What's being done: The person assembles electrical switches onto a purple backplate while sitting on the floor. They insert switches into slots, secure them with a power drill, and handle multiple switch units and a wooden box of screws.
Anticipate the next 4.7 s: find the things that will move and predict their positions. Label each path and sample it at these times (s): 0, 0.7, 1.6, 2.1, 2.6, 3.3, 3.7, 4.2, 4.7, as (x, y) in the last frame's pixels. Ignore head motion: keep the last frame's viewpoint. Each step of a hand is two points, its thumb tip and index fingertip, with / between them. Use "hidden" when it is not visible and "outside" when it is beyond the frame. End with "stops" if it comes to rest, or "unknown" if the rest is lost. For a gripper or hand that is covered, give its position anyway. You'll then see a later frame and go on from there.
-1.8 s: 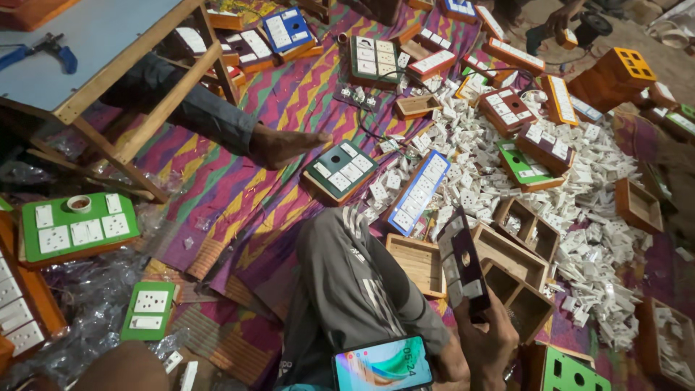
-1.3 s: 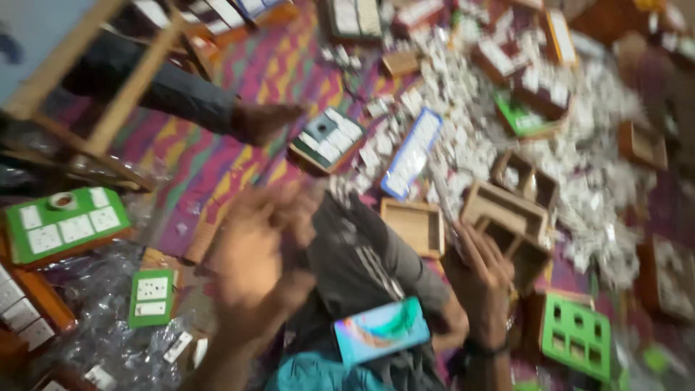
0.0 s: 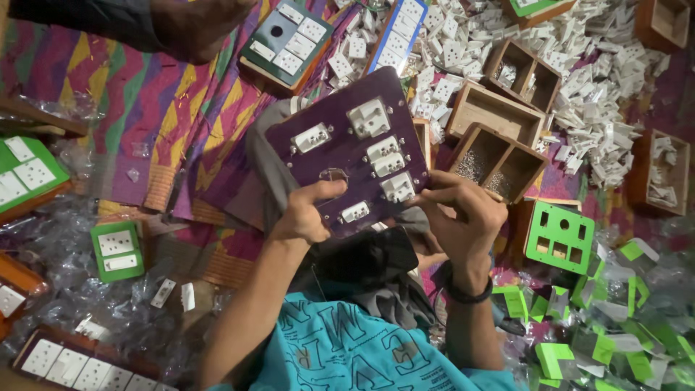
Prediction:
purple backplate with white switches: (345, 154) (377, 157) (361, 139) (364, 143) (366, 145) (366, 146) (368, 147) (363, 150) (369, 152)
left hand: (338, 185)/(369, 168) (351, 181)/(367, 178) (339, 147)/(369, 142) (347, 146)/(357, 141) (345, 151)/(377, 144) (348, 156)/(375, 145) (351, 156)/(374, 153) (348, 156)/(377, 156) (353, 159)/(377, 157)
right hand: (416, 192)/(428, 188) (431, 185)/(434, 174) (410, 174)/(404, 160) (406, 178)/(402, 169) (405, 177)/(402, 167) (406, 182)/(404, 173) (403, 192)/(406, 176) (402, 189)/(403, 174) (405, 189)/(419, 161)

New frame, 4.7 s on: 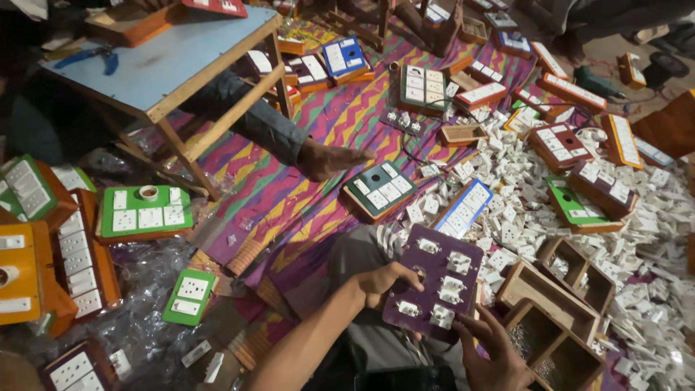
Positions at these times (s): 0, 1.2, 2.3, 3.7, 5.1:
purple backplate with white switches: (433, 283) (432, 280) (405, 255) (413, 260) (414, 262)
left hand: (420, 284)/(438, 291) (422, 283)/(438, 281) (389, 280)/(418, 273) (411, 285)/(424, 275) (414, 287)/(428, 277)
right hand: (457, 328)/(475, 306) (491, 323)/(516, 304) (485, 280)/(493, 275) (438, 299)/(445, 283) (439, 302)/(445, 286)

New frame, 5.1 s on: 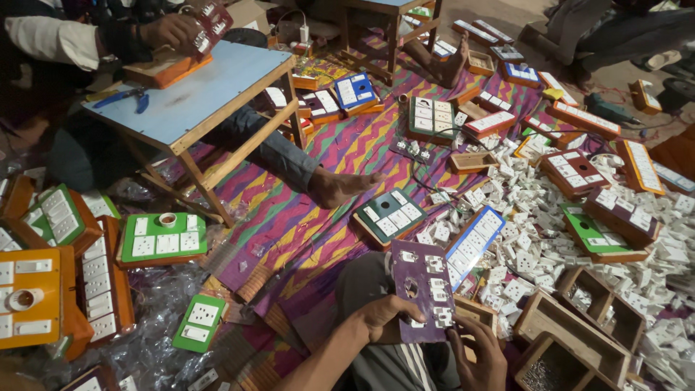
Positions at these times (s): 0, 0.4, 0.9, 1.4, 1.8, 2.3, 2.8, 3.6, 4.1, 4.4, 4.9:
purple backplate with white switches: (422, 290) (423, 291) (429, 292) (424, 290) (430, 287) (436, 288) (435, 337) (415, 371) outside outside outside
left hand: (422, 316)/(437, 305) (423, 318)/(434, 310) (428, 327)/(437, 315) (427, 322)/(436, 311) (430, 321)/(440, 313) (431, 322)/(442, 313) outside/(420, 373) outside/(396, 361) outside outside outside
right hand: (450, 332)/(456, 315) (452, 332)/(455, 317) (454, 331)/(457, 319) (454, 328)/(458, 318) (454, 328)/(458, 323) (465, 334)/(464, 322) (467, 376)/(467, 370) outside outside outside outside

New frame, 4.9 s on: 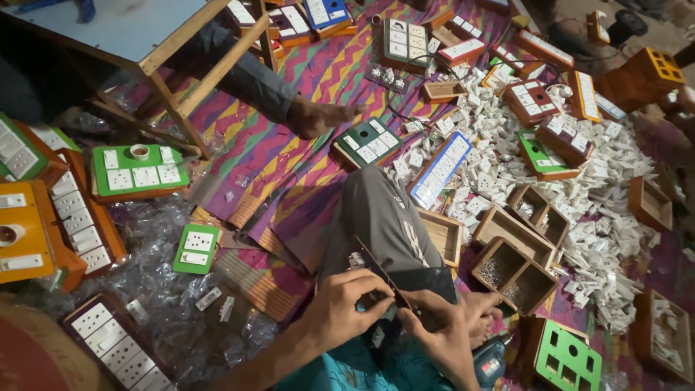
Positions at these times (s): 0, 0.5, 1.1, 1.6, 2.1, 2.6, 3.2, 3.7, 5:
purple backplate with white switches: (382, 285) (375, 296) (374, 312) (364, 285) (363, 286) (368, 291) (370, 284) (375, 283) (376, 285)
left hand: (391, 300)/(388, 291) (378, 284)/(371, 279) (368, 282)/(363, 275) (370, 287)/(366, 273) (367, 285)/(365, 271) (368, 285)/(365, 276) (382, 301)/(380, 282) (391, 303)/(383, 288) (390, 311)/(383, 293)
right hand: (399, 314)/(397, 297) (400, 285)/(388, 283) (391, 296)/(383, 287) (384, 304)/(384, 288) (385, 306)/(383, 290) (387, 308)/(386, 294) (393, 302)/(389, 288) (398, 302)/(396, 289) (398, 301)/(396, 294)

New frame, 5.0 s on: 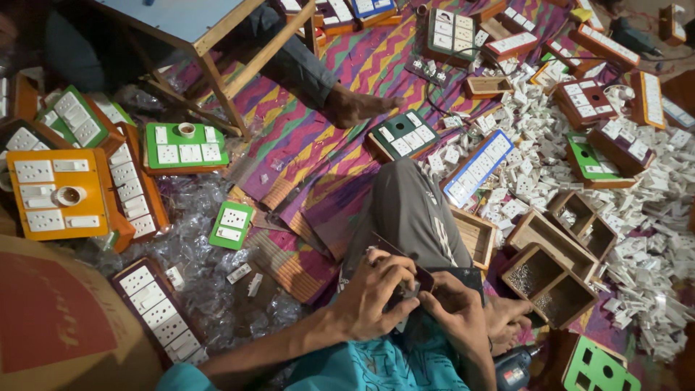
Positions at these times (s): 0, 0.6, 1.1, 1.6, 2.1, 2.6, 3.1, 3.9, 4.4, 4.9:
purple backplate with white switches: (402, 276) (399, 275) (401, 287) (411, 259) (431, 245) (435, 240) (408, 238) (389, 243) (391, 278) (415, 289)
left hand: (414, 303)/(408, 284) (413, 310)/(406, 288) (412, 343)/(415, 257) (372, 238)/(357, 201) (382, 255)/(369, 214) (383, 261)/(384, 236) (394, 227)/(394, 220) (406, 193)/(425, 200) (410, 248)/(433, 256) (453, 253)/(455, 271)
right hand: (422, 295)/(420, 288) (422, 294)/(419, 287) (430, 282)/(432, 277) (471, 282)/(464, 276) (490, 282)/(496, 270) (489, 288)/(484, 277) (539, 270)/(540, 272) (557, 273)/(559, 276) (471, 291)/(474, 287) (448, 280)/(454, 271)

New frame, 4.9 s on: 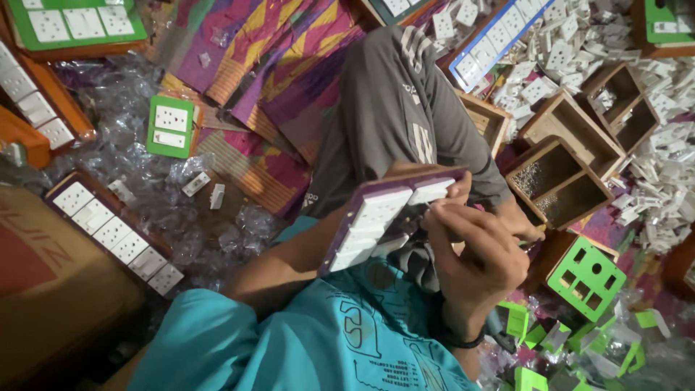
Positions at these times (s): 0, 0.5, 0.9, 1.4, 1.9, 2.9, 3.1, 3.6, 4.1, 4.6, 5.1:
purple backplate with white switches: (391, 217) (387, 238) (391, 230) (400, 214) (434, 201) (458, 257) (458, 261) (458, 267) (465, 260) (473, 254) (467, 251)
left hand: (445, 171)/(445, 195) (430, 176)/(439, 200) (412, 179)/(428, 190) (414, 170)/(425, 195) (436, 160)/(448, 150) (457, 243)/(459, 220) (460, 247)/(460, 222) (461, 250)/(460, 226) (463, 246)/(460, 222) (466, 246)/(469, 224) (467, 247)/(474, 225)
right hand: (432, 213)/(442, 203) (422, 222)/(433, 212) (416, 226)/(427, 216) (409, 230)/(415, 223) (438, 215)/(461, 190) (542, 204)/(547, 205) (538, 203)/(548, 203) (539, 198)/(555, 202) (585, 212)/(589, 211) (498, 250)/(513, 246) (496, 253)/(512, 244)

